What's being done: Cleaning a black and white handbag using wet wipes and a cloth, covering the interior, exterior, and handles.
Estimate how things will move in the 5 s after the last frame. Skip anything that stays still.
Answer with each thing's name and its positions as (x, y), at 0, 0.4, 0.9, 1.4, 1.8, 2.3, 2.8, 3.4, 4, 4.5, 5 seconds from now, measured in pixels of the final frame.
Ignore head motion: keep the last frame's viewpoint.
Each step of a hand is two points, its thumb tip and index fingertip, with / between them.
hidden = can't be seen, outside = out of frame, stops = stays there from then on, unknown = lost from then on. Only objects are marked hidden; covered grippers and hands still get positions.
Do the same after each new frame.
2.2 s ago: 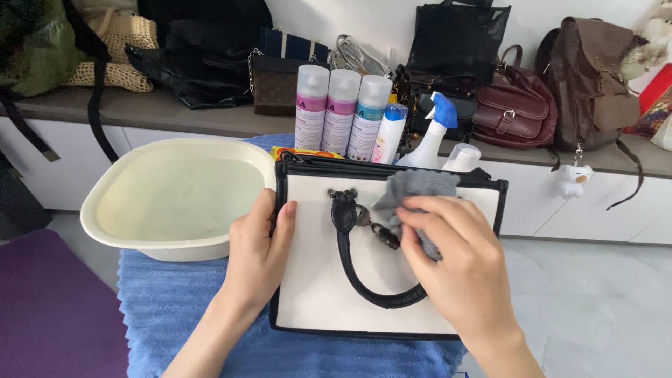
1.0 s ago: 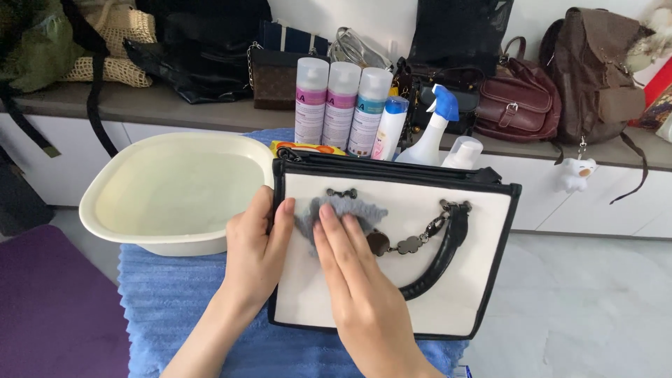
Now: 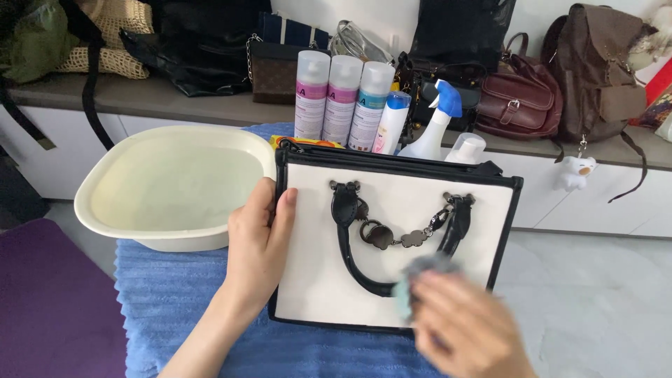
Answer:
grey and green cloth: (425, 283) (366, 266) (340, 240) (420, 276) (478, 233) (376, 294) (332, 279) (383, 313) (457, 237) (429, 280) (478, 270)
right hand: (414, 316)/(414, 309) (343, 277)/(347, 265) (322, 237)/(333, 236) (416, 293)/(397, 291) (467, 249)/(440, 240) (369, 293)/(365, 284) (330, 230)/(352, 238) (389, 290)/(377, 282) (487, 206)/(474, 179) (435, 294)/(426, 263) (512, 268)/(487, 238)

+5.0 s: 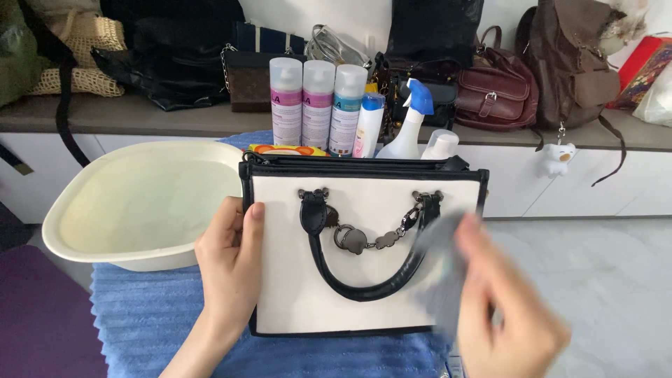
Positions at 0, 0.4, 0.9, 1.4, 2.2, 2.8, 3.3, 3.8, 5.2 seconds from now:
grey and green cloth: (443, 268) (417, 248) (309, 342) (280, 177) (382, 308) (280, 209) (345, 298) (449, 191) (397, 261)
right hand: (477, 264)/(450, 235) (427, 265)/(419, 224) outside/(322, 331) (299, 231)/(285, 190) (388, 341)/(370, 316) (276, 248)/(280, 219) (349, 320)/(343, 313) (458, 205)/(458, 192) (411, 300)/(402, 262)

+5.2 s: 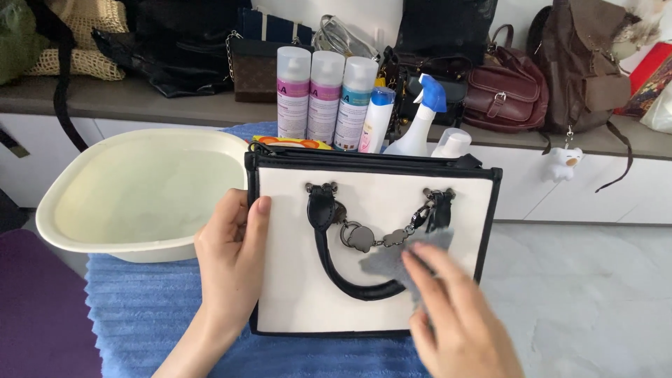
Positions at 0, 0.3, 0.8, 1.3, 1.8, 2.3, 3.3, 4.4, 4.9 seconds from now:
grey and green cloth: (407, 262) (371, 303) (302, 294) (324, 312) (474, 265) (342, 224) (393, 238) (451, 264) (428, 296)
right hand: (420, 303)/(413, 265) (376, 327)/(358, 285) (295, 279)/(323, 256) (332, 299)/(327, 276) (489, 260)/(487, 253) (363, 265)/(341, 239) (383, 282)/(369, 249) (456, 278)/(450, 274) (415, 333)/(409, 299)

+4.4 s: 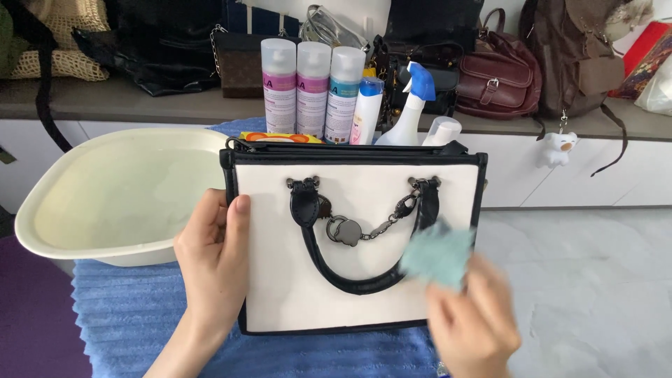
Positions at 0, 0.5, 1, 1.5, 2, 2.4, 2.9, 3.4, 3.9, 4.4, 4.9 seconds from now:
black and white handbag: (353, 238) (359, 238) (354, 239) (354, 240) (362, 242) (353, 243) (356, 243) (357, 244) (358, 244) (409, 232) (414, 222)
grey and green cloth: (437, 255) (416, 288) (291, 291) (229, 154) (327, 321) (454, 246) (413, 174) (324, 186) (499, 156) (526, 144) (557, 228)
left hand: (240, 198)/(233, 232) (244, 198)/(233, 234) (224, 199)/(219, 240) (221, 206)/(231, 238) (219, 209)/(226, 247) (245, 210)/(241, 227) (241, 213)/(241, 227) (239, 213)/(238, 230) (241, 211)/(240, 230) (273, 159)/(278, 174) (301, 121)/(297, 133)
right hand: (442, 270)/(436, 266) (403, 327)/(397, 293) (272, 330)/(257, 309) (224, 224)/(207, 170) (313, 361)/(294, 329) (464, 257)/(442, 258) (374, 195)/(351, 171) (349, 179)/(321, 151) (493, 182)/(484, 176) (487, 208)/(503, 195) (496, 227)/(535, 204)

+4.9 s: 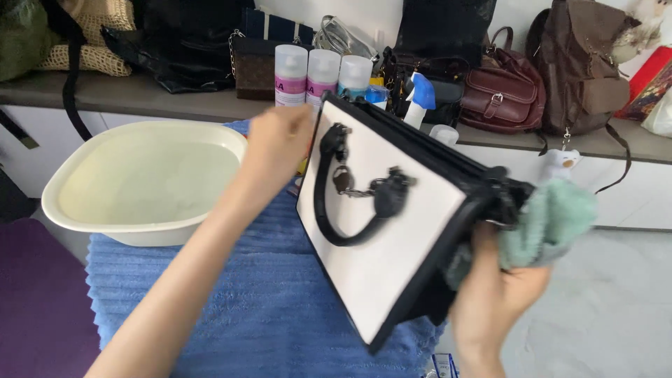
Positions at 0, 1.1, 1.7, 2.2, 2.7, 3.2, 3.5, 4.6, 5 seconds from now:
black and white handbag: (410, 215) (355, 198) (342, 192) (343, 191) (345, 191) (358, 197) (362, 192) (357, 193) (349, 185)
grey and green cloth: (540, 225) (384, 187) (339, 265) (345, 228) (315, 306) (338, 289) (328, 270) (334, 258) (317, 305)
left hand: (312, 118)/(307, 129) (354, 165)/(357, 155) (329, 153)/(336, 154) (332, 161)/(343, 163) (328, 171)/(344, 171) (369, 187)/(375, 190) (383, 203)/(376, 207) (370, 196)/(366, 200) (360, 192)/(358, 195)
right hand: (484, 223)/(521, 203) (411, 207)/(427, 199) (349, 291)/(329, 276) (347, 243)/(357, 201) (329, 315)/(318, 283) (378, 265)/(380, 249) (355, 252)/(374, 242) (354, 245)/(371, 244) (335, 318)/(329, 319)

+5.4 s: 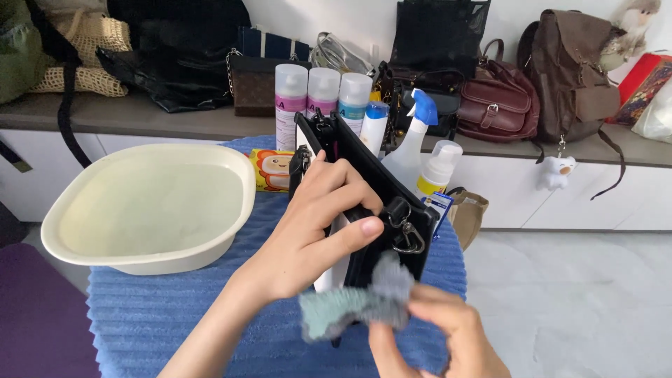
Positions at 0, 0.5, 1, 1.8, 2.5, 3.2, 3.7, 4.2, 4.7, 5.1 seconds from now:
black and white handbag: (365, 216) (363, 218) (360, 228) (362, 226) (363, 226) (359, 225) (359, 221) (360, 222) (351, 219) (363, 224)
grey and green cloth: (359, 300) (330, 307) (475, 323) (403, 279) (438, 293) (394, 317) (395, 281) (425, 327) (345, 309) outside
left hand: (377, 221)/(370, 225) (377, 232)/(370, 233) (376, 254)/(362, 244) (376, 258)/(360, 246) (373, 260)/(358, 248) (368, 261)/(357, 246) (366, 260)/(351, 246) (369, 258)/(354, 244) (356, 257)/(341, 244) (368, 255)/(353, 214)
right hand: (378, 311)/(396, 298) (343, 313)/(350, 319) (505, 327)/(522, 299) (413, 289)/(429, 284) (438, 307)/(455, 265) (395, 319)/(405, 295) (401, 279)/(415, 239) (413, 330)/(438, 294) (351, 288)/(348, 279) outside/(360, 371)

